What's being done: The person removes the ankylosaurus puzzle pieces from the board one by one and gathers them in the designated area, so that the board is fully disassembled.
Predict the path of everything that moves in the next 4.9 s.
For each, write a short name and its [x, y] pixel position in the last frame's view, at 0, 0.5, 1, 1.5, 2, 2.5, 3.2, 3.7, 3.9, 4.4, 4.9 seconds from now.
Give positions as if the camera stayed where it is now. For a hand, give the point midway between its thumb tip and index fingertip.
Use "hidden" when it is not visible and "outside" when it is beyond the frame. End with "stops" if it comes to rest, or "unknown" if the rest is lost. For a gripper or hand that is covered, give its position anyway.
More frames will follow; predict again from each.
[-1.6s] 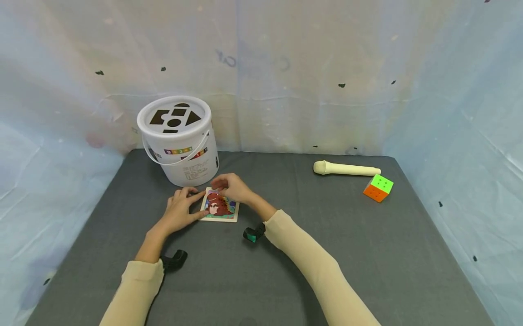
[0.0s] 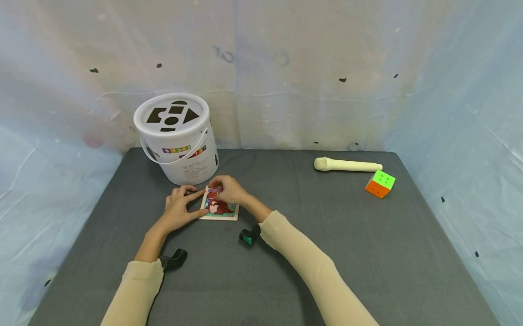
purple and red corner puzzle piece: [212, 194] [211, 193] [212, 193] [212, 194] [211, 192] [213, 191] [222, 183] [250, 187] stops
right hand: [207, 193] [204, 193] [206, 195] [205, 194] [206, 194] [207, 189] [218, 179] [245, 183] [247, 185] [244, 190] [244, 191]

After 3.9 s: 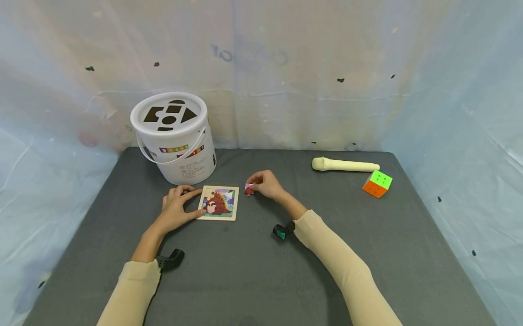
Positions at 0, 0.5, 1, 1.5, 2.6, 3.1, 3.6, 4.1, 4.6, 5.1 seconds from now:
right hand: [245, 185] [242, 190] [242, 191] [242, 191] [210, 192] stops

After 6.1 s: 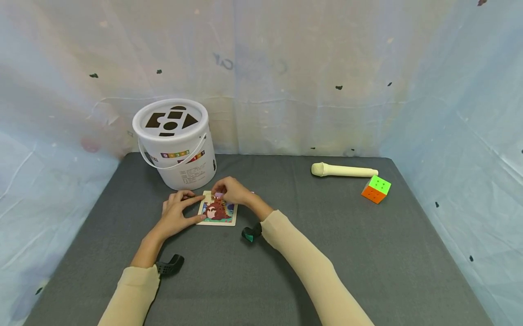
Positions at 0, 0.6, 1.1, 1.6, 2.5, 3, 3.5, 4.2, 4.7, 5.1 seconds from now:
purple puzzle piece with red spikes: [219, 197] [221, 195] [222, 193] [246, 185] [269, 189] [268, 194] [267, 193] stops
right hand: [212, 196] [213, 195] [213, 194] [238, 185] [261, 191] [260, 197] stops

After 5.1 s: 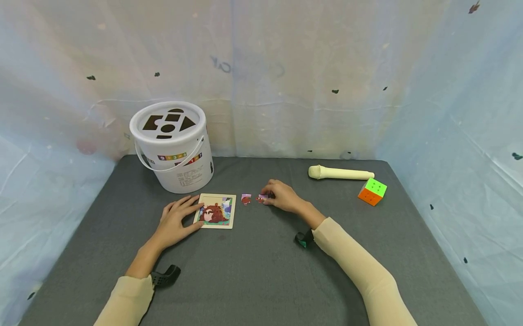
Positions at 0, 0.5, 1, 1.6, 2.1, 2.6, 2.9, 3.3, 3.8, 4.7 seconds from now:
purple, white and green corner puzzle piece: [227, 202] [227, 202] [227, 202] [227, 203] [226, 203] [226, 203] [227, 202] [226, 202] [225, 200] [280, 196]
right hand: [258, 200] [249, 199] [222, 205] [219, 209] [219, 209] [217, 206] [217, 205] [218, 206] [219, 199] [275, 193]

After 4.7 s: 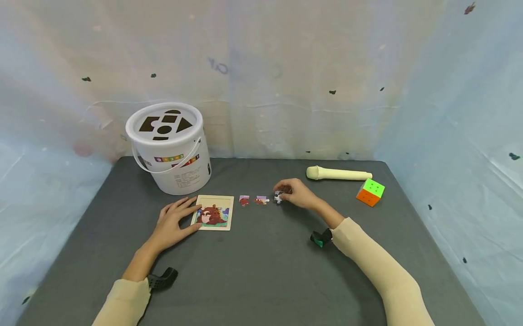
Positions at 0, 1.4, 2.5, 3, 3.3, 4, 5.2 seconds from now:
right hand: [273, 194] [271, 199] [271, 201] [271, 201] [271, 201] [237, 194] [200, 215]

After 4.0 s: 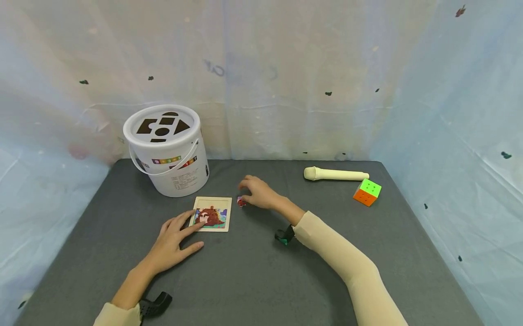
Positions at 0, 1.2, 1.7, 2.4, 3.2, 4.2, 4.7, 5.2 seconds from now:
blue and red edge puzzle piece: [200, 214] [199, 214] [197, 213] [198, 214] [200, 214] [201, 207] [209, 200] [231, 199]
right hand: [235, 195] [198, 216] [196, 213] [195, 215] [194, 212] [194, 204] [201, 200] [222, 199]

